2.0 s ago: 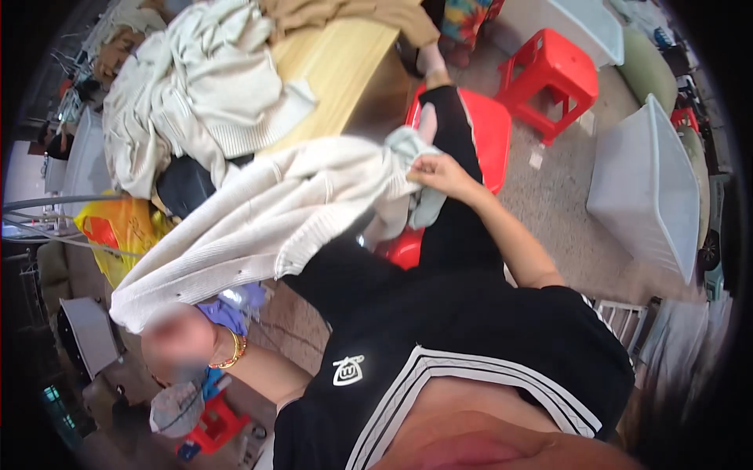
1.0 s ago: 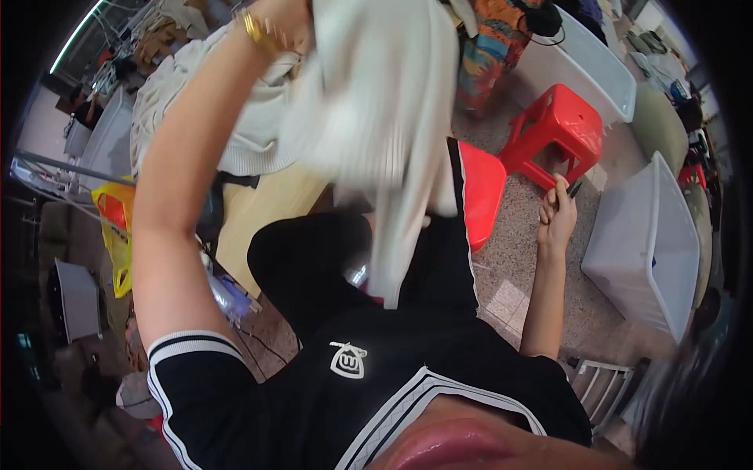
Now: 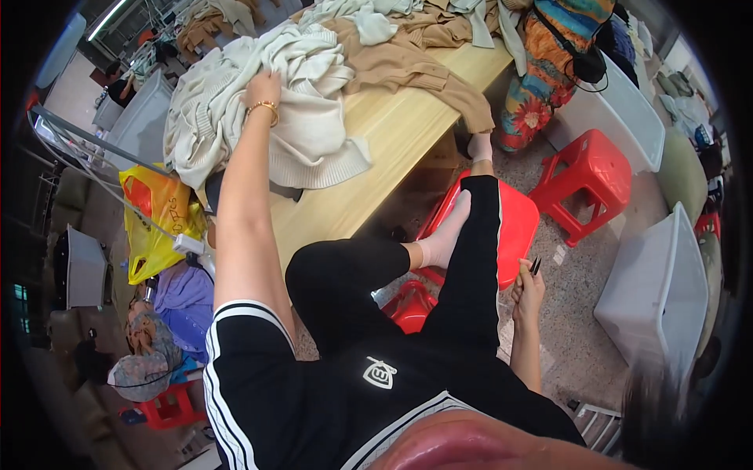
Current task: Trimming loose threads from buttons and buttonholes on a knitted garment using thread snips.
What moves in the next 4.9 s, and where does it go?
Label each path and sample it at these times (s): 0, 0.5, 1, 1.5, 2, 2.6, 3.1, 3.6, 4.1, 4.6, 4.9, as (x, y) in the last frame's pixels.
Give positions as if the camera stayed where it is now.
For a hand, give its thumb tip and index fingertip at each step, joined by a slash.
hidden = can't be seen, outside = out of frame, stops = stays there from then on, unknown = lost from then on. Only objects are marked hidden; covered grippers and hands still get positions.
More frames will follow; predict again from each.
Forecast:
cream knitted cardigan: (304, 112) (329, 144) (364, 257) (435, 210) (342, 255) (407, 260) (351, 228) (329, 267) (321, 267) (308, 292) (324, 300)
metal thread snips: (534, 268) (507, 223) (401, 161) (467, 179) (533, 203) (542, 353) (481, 294) (454, 280) (415, 287) (361, 294) (360, 286)
left hand: (278, 74)/(270, 77) (412, 207)/(411, 185) (392, 405)/(394, 395) (363, 293)/(365, 285) (223, 281)/(227, 269) (313, 173)/(311, 158) (264, 131)/(271, 95) (264, 254)/(268, 240) (266, 216)/(268, 191) (254, 297)/(234, 254) (260, 295)/(254, 271)
right hand: (524, 264)/(521, 259) (497, 218)/(479, 212) (381, 167)/(372, 174) (586, 188)/(544, 148) (510, 202)/(500, 193) (521, 381)/(501, 371) (457, 314)/(450, 300) (439, 301)/(427, 290) (391, 256)/(378, 241) (335, 309)/(326, 290) (338, 300)/(324, 278)

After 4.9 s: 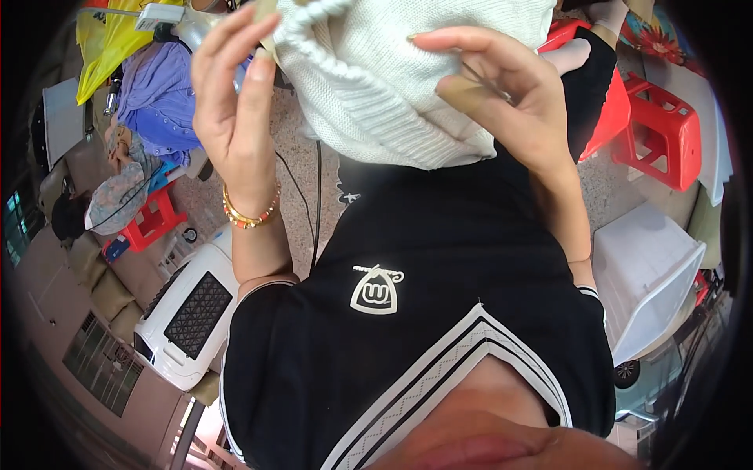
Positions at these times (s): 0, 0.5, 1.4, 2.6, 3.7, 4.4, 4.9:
cream knitted cardigan: (388, 82) (411, 87) (408, 92) (424, 101) (416, 102) (409, 101) (416, 44)
metal thread snips: (488, 85) (486, 54) (494, 57) (484, 39) (464, 52) (446, 56) (465, 52)
left hand: (262, 59)/(257, 15) (386, 63)/(386, 20) (383, 51)/(404, 15) (391, 46)/(407, 29) (382, 38)/(386, 24) (371, 36)/(375, 16) (355, 18)/outside
right hand: (432, 91)/(417, 42) (438, 62)/(421, 39) (441, 72)/(448, 31) (476, 66)/(459, 10) (480, 65)/(461, 21) (469, 73)/(458, 45) (486, 72)/(461, 29)

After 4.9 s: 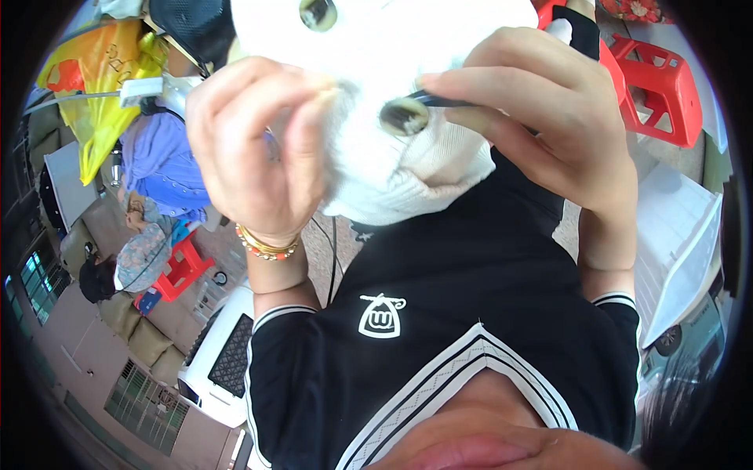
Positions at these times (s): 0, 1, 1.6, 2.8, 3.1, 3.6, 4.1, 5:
cream knitted cardigan: (388, 106) (386, 104) (383, 110) (377, 96) (373, 61) (413, 118) (411, 145) (421, 171)
metal thread snips: (441, 99) (447, 11) (381, 14) (408, 28) (423, 120) (610, 200) (593, 122) (509, 143)
left hand: (320, 90)/(308, 67) (329, 43)/(311, 16) (324, 43)/(314, 27) (315, 36)/(302, 16) outside (199, 74)/(187, 45) (313, 107)/(316, 81) (379, 122)/(413, 99)
right hand: (467, 111)/(431, 78) (442, 42)/outside (409, 31)/outside (392, 54)/(387, 19) (406, 134)/(372, 101) (557, 215)/(553, 180) (531, 138)/(527, 80) (510, 147)/(450, 109)

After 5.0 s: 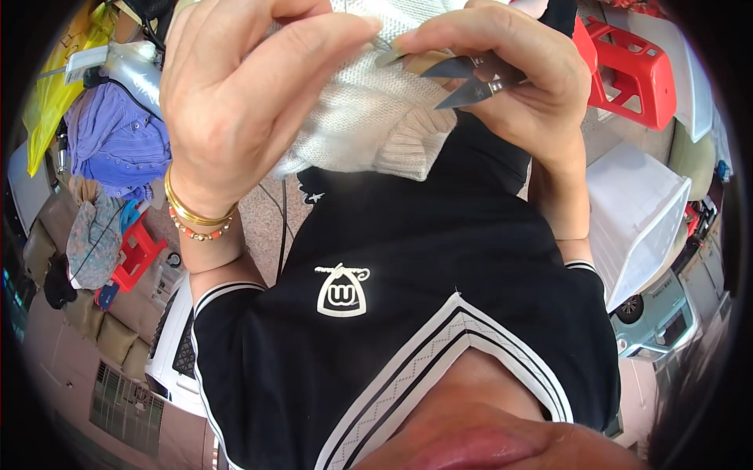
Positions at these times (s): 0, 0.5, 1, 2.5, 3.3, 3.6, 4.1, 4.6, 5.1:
cream knitted cardigan: (376, 106) (374, 107) (380, 105) (386, 115) (391, 108) (384, 105) (361, 52) (325, 66) (343, 63)
metal thread snips: (482, 78) (493, 46) (484, 31) (458, 40) (445, 43) (428, 37) (487, 11) outside outside
left hand: (329, 52)/(371, 20) (355, 42)/(353, 23) (364, 46)/(367, 27) (357, 59)/(383, 30) (347, 42)/(373, 14) (351, 23)/(369, 2) outside outside outside
right hand: (483, 85)/(414, 35) (428, 60)/(419, 33) (464, 48)/(424, 13) (471, 71)/outside (474, 66)/(436, 8) (482, 52)/(432, 9) (482, 32)/outside (402, 2)/outside (416, 7)/outside

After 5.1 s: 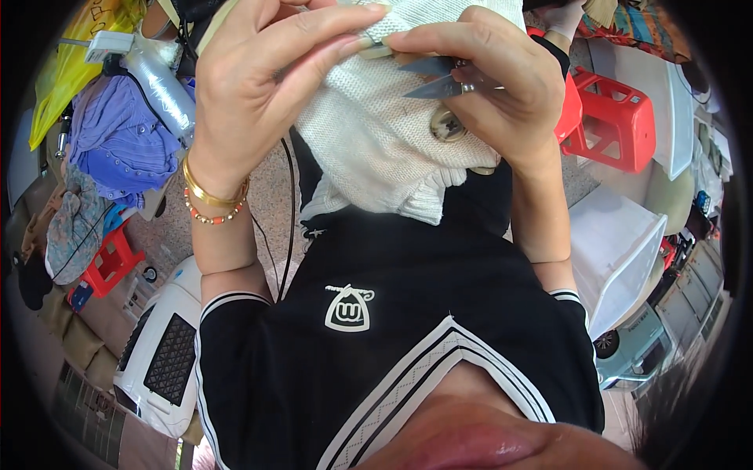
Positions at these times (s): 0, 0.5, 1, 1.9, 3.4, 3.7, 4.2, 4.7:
cream knitted cardigan: (388, 123) (386, 125) (386, 125) (390, 134) (393, 135) (393, 128) (396, 132) (380, 100)
metal thread snips: (455, 78) (461, 72) (459, 73) (417, 54) (391, 48) (396, 44) (391, 46) (468, 48)
left hand: (342, 44)/(376, 10) (331, 44)/(341, 24) (344, 63)/(348, 35) (341, 64)/(343, 48) (328, 40)/(325, 26) (313, 50)/(310, 32) (323, 49)/(323, 31) outside
right hand: (455, 83)/(402, 28) (460, 87)/(403, 32) (458, 85)/(403, 31) (455, 71)/(421, 17) (447, 72)/(416, 27) (456, 70)/(414, 19) (444, 75)/(403, 23) (449, 68)/(439, 8)

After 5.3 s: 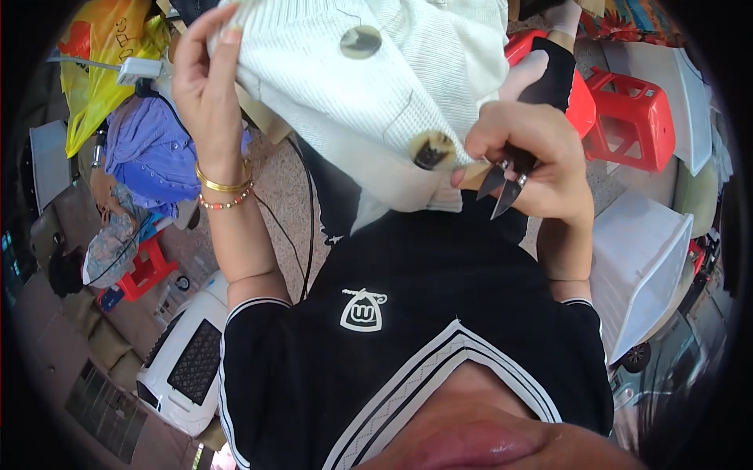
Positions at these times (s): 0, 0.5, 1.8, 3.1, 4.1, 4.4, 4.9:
cream knitted cardigan: (376, 94) (398, 111) (391, 129) (390, 132) (395, 134) (394, 126) (389, 71)
metal thread snips: (508, 179) (446, 179) (402, 65) (412, 75) (415, 75) (433, 65) (401, 131)
left hand: (233, 30)/(228, 4) (343, 62)/(344, 14) (346, 59)/(345, 45) (351, 91)/(344, 73) (359, 89)/(360, 78) (354, 93)/(349, 76) outside
right hand: (464, 177)/(474, 154) (451, 180)/(434, 158) (416, 81)/(401, 40) (426, 97)/(416, 53) (423, 95)/(419, 58) (432, 90)/(424, 54) (403, 126)/(391, 104)

